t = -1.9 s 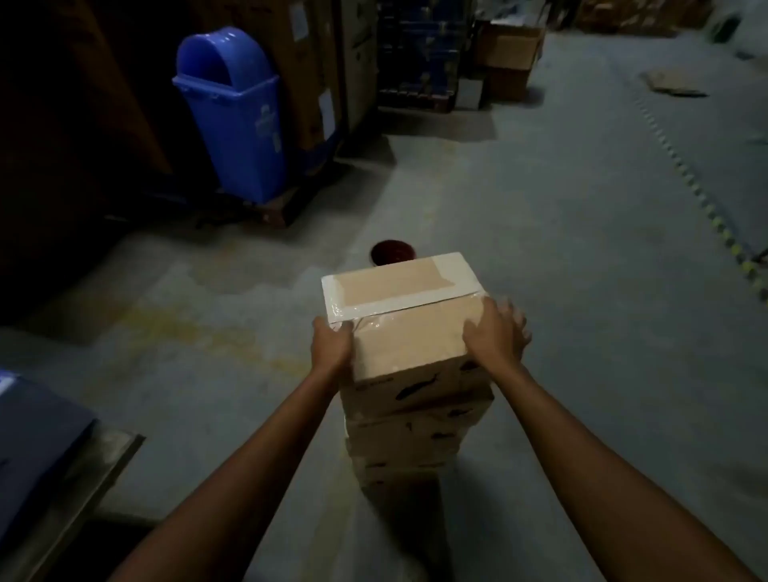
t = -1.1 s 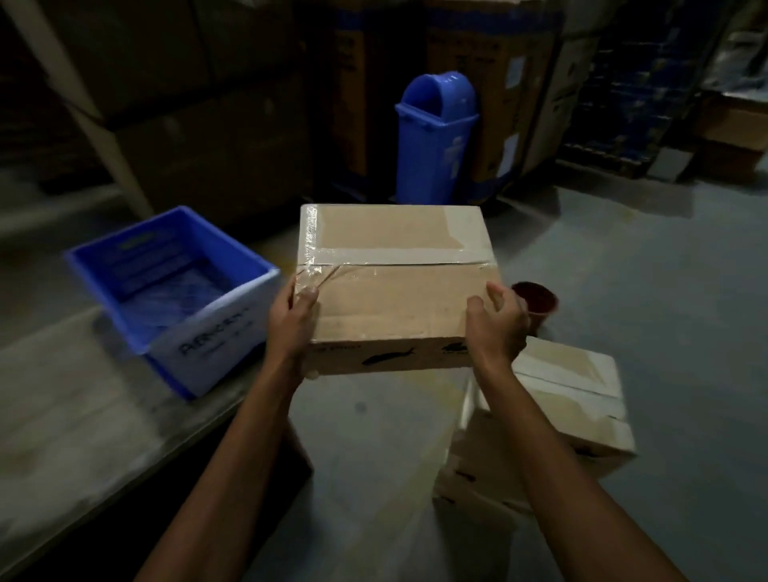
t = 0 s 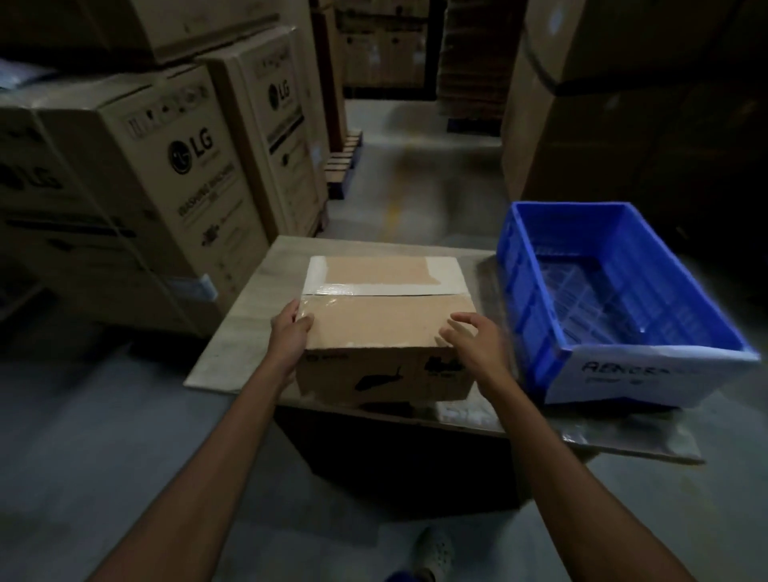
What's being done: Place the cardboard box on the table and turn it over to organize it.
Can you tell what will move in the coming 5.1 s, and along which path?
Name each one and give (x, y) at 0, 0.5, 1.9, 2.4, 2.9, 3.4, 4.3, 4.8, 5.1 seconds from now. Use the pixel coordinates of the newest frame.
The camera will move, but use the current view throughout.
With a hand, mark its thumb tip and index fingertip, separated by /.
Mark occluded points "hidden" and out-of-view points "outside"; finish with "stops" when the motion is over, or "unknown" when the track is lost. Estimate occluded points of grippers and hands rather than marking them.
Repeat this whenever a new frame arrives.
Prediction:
taped cardboard box: (384, 324) (382, 296) (375, 270) (378, 270) (382, 280) (385, 285) (387, 288) stops
left hand: (310, 316)/(314, 297) (328, 307)/(318, 291) (344, 260)/(333, 246) (369, 296)/(367, 282) (373, 296)/(372, 278) (376, 279)/(374, 256) (380, 267)/(376, 247) (384, 260)/(378, 240) (382, 256)/(375, 238)
right hand: (439, 328)/(449, 314) (423, 310)/(432, 294) (388, 287)/(420, 280) (390, 298)/(401, 286) (382, 290)/(401, 280) (391, 281)/(412, 263) (392, 272)/(408, 254) (388, 268)/(404, 244) (389, 270)/(404, 246)

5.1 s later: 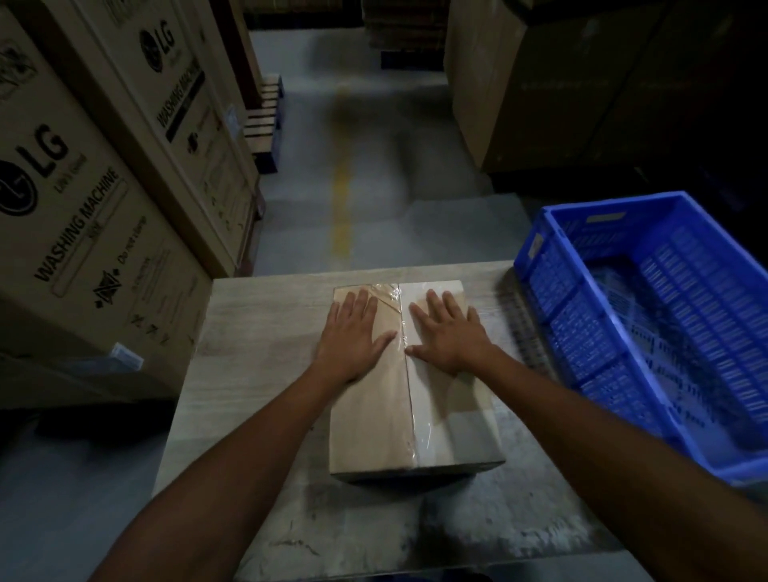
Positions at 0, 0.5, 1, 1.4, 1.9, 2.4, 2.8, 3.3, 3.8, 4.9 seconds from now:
taped cardboard box: (410, 379) (409, 380) (403, 372) (382, 352) (379, 372) (378, 365) (377, 361) (377, 359) (378, 358) (366, 393)
left hand: (392, 329)/(371, 295) (394, 378)/(374, 313) (327, 299)/(339, 325) (275, 316)/(309, 312) (304, 333)/(297, 311) (377, 370)/(368, 328) (363, 337)/(357, 291) (369, 314)/(359, 282) (354, 292)/(330, 259) (320, 432)/(305, 411)
right hand: (405, 346)/(415, 299) (411, 380)/(415, 322) (444, 317)/(471, 309) (502, 314)/(467, 316) (460, 329)/(463, 316) (393, 361)/(397, 337) (397, 327)/(410, 293) (378, 310)/(401, 276) (383, 295)/(423, 248) (422, 408)/(443, 412)

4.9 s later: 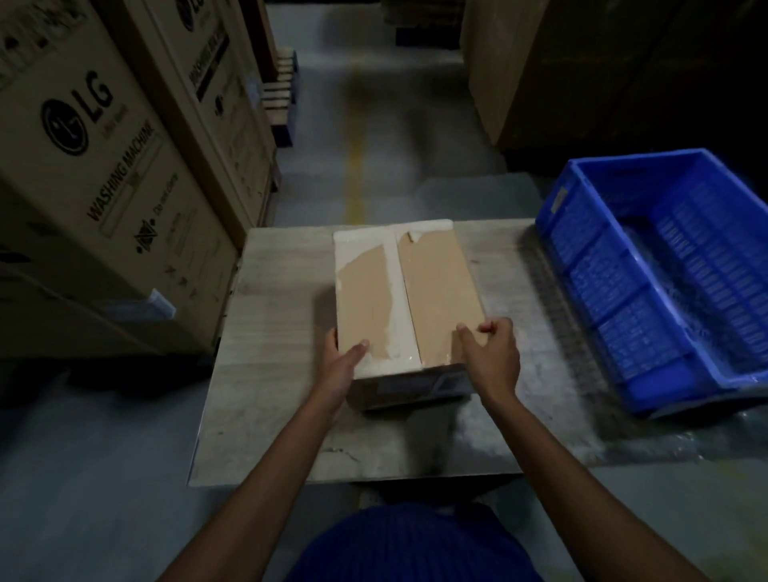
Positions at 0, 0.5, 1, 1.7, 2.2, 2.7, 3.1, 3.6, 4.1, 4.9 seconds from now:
taped cardboard box: (408, 312) (405, 317) (407, 323) (406, 326) (406, 326) (408, 326) (408, 327) (414, 336) (402, 269) (401, 277)
left hand: (367, 343)/(350, 329) (394, 344)/(386, 305) (400, 350)/(389, 314) (401, 312)/(393, 276) (393, 295)/(388, 267) (392, 270)/(387, 245) (390, 265)/(374, 233) (343, 213)/(327, 232) (333, 226)/(329, 207) (388, 260)/(372, 226)
right hand: (460, 325)/(478, 329) (410, 351)/(437, 308) (414, 357)/(435, 316) (405, 317)/(417, 289) (400, 310)/(408, 273) (398, 284)/(404, 262) (407, 271)/(423, 244) (467, 220)/(475, 220) (478, 233)/(492, 218) (423, 268)/(429, 239)

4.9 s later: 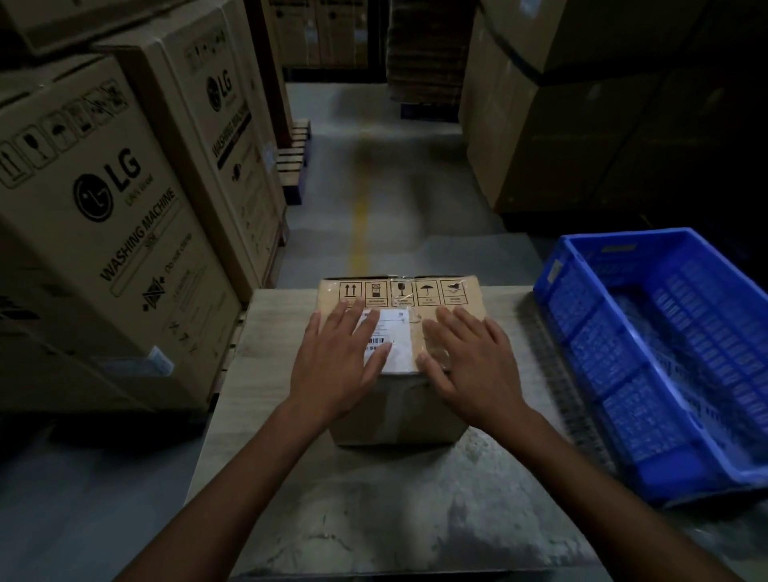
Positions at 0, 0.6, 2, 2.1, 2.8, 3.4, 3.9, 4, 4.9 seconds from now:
taped cardboard box: (401, 358) (401, 359) (411, 378) (407, 373) (399, 394) (399, 390) stops
left hand: (388, 342)/(374, 304) (399, 332)/(387, 286) (320, 305)/(335, 318) (324, 326)/(327, 332) (377, 413)/(360, 368) (395, 437)/(382, 393) (390, 402)/(380, 360) (392, 400)/(381, 359) (388, 344)/(383, 312)
right hand: (422, 351)/(428, 318) (414, 337)/(426, 290) (485, 304)/(485, 320) (481, 326)/(483, 344) (408, 440)/(412, 403) (405, 433)/(405, 392) (407, 406)/(411, 368) (406, 405)/(411, 368) (397, 352)/(415, 316)

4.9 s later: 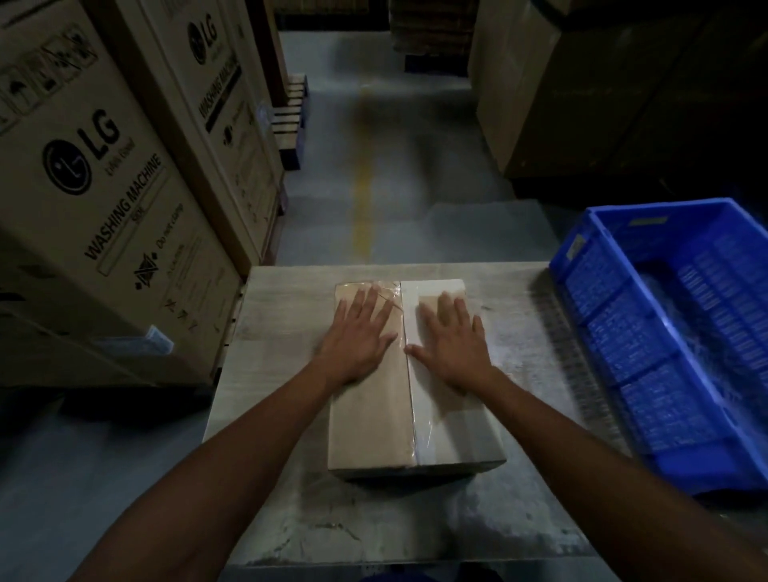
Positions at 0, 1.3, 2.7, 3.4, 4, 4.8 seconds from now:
taped cardboard box: (410, 377) (411, 383) (413, 353) (412, 353) (407, 342) (407, 367)
left hand: (396, 331)/(390, 295) (325, 265)/(329, 277) (405, 311)/(396, 262) (367, 292)/(330, 253) (349, 291)/(317, 253) (363, 352)/(348, 305)
right hand: (406, 340)/(425, 300) (455, 269)/(476, 262) (418, 315)/(439, 272) (490, 314)/(505, 302) (464, 271)/(471, 246) (459, 349)/(448, 348)

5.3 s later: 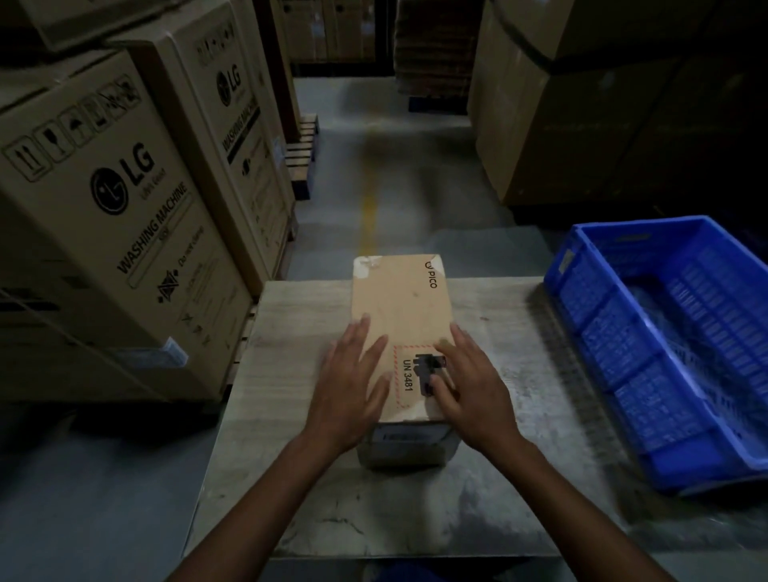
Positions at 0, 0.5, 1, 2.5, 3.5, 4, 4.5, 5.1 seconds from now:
taped cardboard box: (406, 358) (406, 356) (404, 360) (414, 344) (415, 360) (411, 345) (409, 376) (406, 375)
left hand: (388, 373)/(382, 334) (401, 376)/(395, 340) (396, 338)/(389, 302) (352, 238)/(382, 262) (347, 284)/(368, 307) (327, 271)/(356, 293) (363, 357)/(351, 348) (399, 371)/(390, 357)
right hand: (431, 376)/(434, 346) (415, 376)/(421, 341) (412, 343)/(419, 309) (465, 255)/(431, 289) (458, 291)/(439, 316) (485, 285)/(450, 306) (465, 357)/(451, 365) (404, 397)/(410, 369)

